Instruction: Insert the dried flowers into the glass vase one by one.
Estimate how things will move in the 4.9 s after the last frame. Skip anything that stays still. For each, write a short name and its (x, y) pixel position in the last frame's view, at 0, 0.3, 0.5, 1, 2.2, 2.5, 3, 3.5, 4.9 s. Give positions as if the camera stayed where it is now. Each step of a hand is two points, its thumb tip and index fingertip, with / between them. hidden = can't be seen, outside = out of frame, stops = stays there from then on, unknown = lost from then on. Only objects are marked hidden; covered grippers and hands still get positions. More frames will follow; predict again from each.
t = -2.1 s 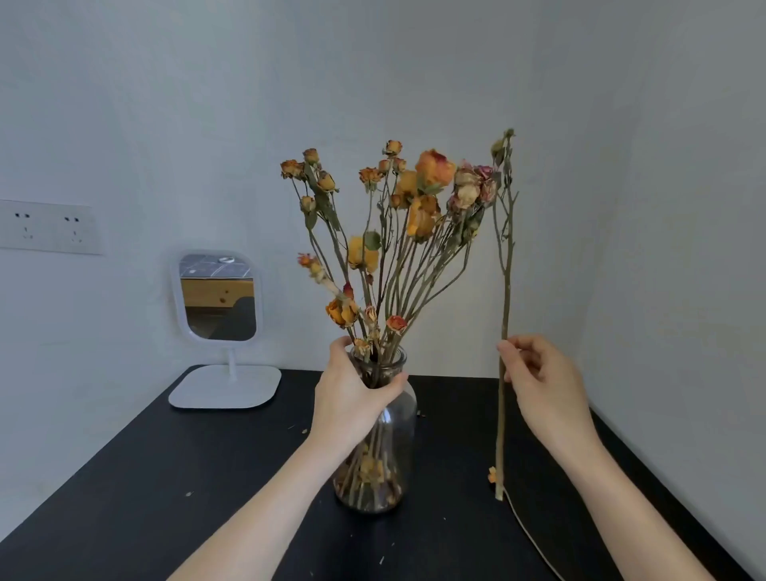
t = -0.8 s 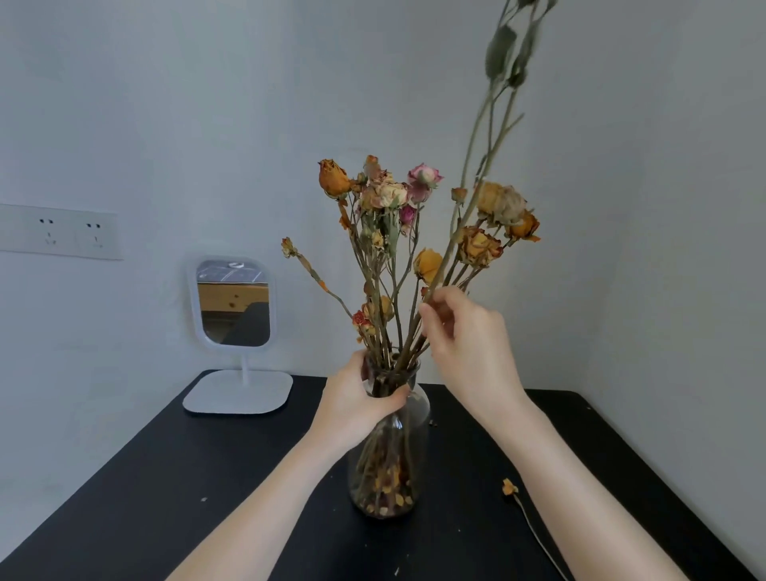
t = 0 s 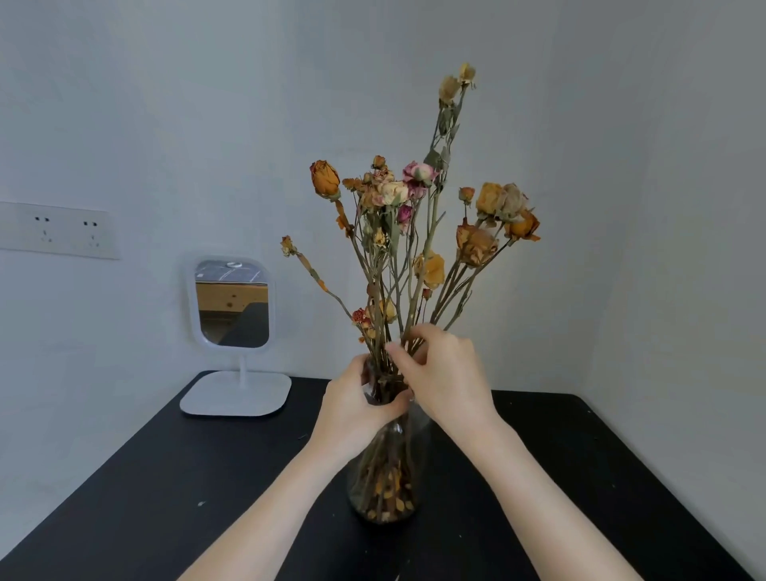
long branched dried rose stem: (429, 246) (417, 263) (414, 282) (402, 307) hidden hidden hidden hidden hidden
short thin dried yellow bud stem: hidden hidden hidden hidden outside (533, 528) (468, 321) (411, 342) (393, 412)
right hand: (390, 336)/(399, 322) (391, 320)/(396, 324) (383, 330)/(393, 322) (382, 345)/(393, 337) (530, 552)/(535, 551) (505, 497)/(511, 500) (460, 316)/(458, 315) (412, 333)/(409, 320) (397, 365)/(402, 347)

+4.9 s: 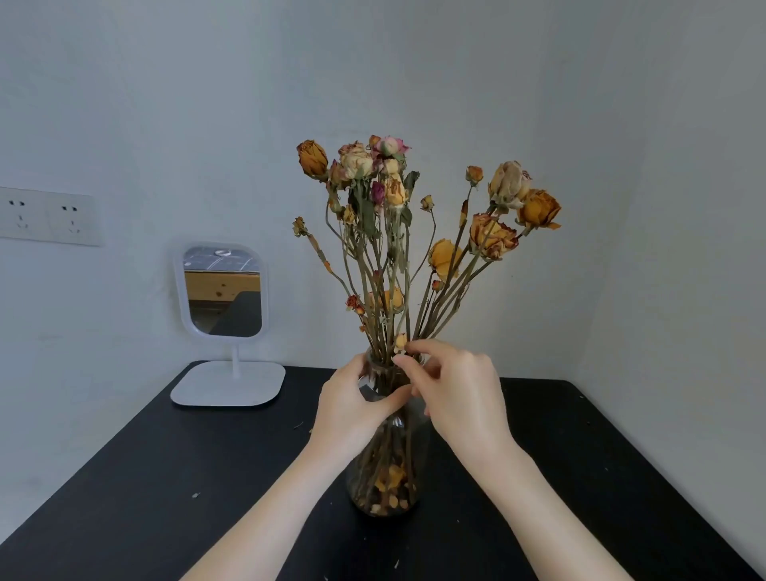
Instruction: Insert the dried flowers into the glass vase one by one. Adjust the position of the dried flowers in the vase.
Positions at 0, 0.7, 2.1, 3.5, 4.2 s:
left hand: (416, 385)/(403, 354) (393, 350)/(391, 348) (398, 346)/(385, 313) (403, 344)/(386, 322) (387, 328)/(389, 333)
right hand: (397, 353)/(401, 335) (393, 353)/(395, 344) (407, 340)/(412, 309) (400, 345)/(405, 326) (400, 347)/(397, 342)

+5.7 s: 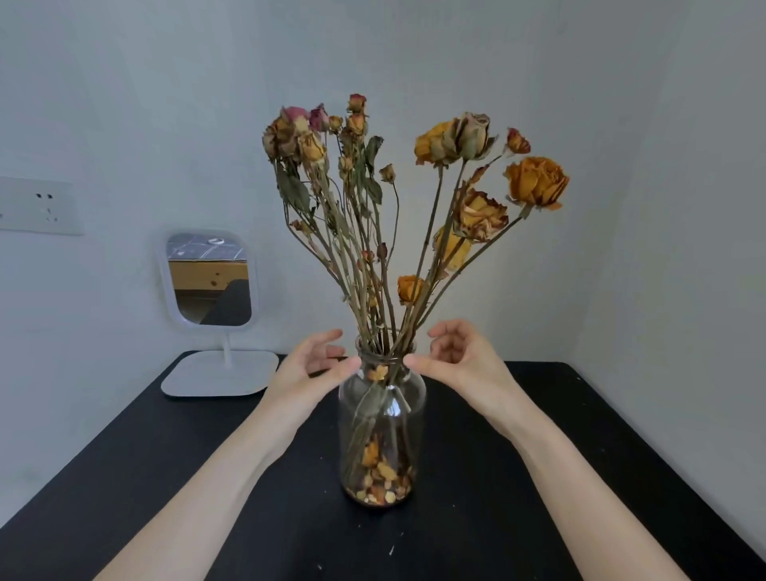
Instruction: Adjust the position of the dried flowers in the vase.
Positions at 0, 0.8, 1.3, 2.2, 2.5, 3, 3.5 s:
clear glass vase: (382, 429) (381, 423) (388, 351) (383, 341) (384, 338) (385, 334) (386, 330)
bunch of dried roses: (393, 234) (394, 228) (403, 186) (391, 210) stops
left hand: (359, 363)/(350, 332) (409, 459)/(365, 370) (411, 372)/(363, 313) (401, 358)/(360, 314) (401, 355)/(358, 312) (402, 350)/(358, 310) (403, 348)/(360, 309)
right hand: (404, 357)/(421, 330) (370, 375)/(379, 351) (380, 306)/(391, 295) (377, 306)/(383, 295) (378, 304)/(383, 293) (382, 300)/(385, 292) (386, 297)/(387, 289)

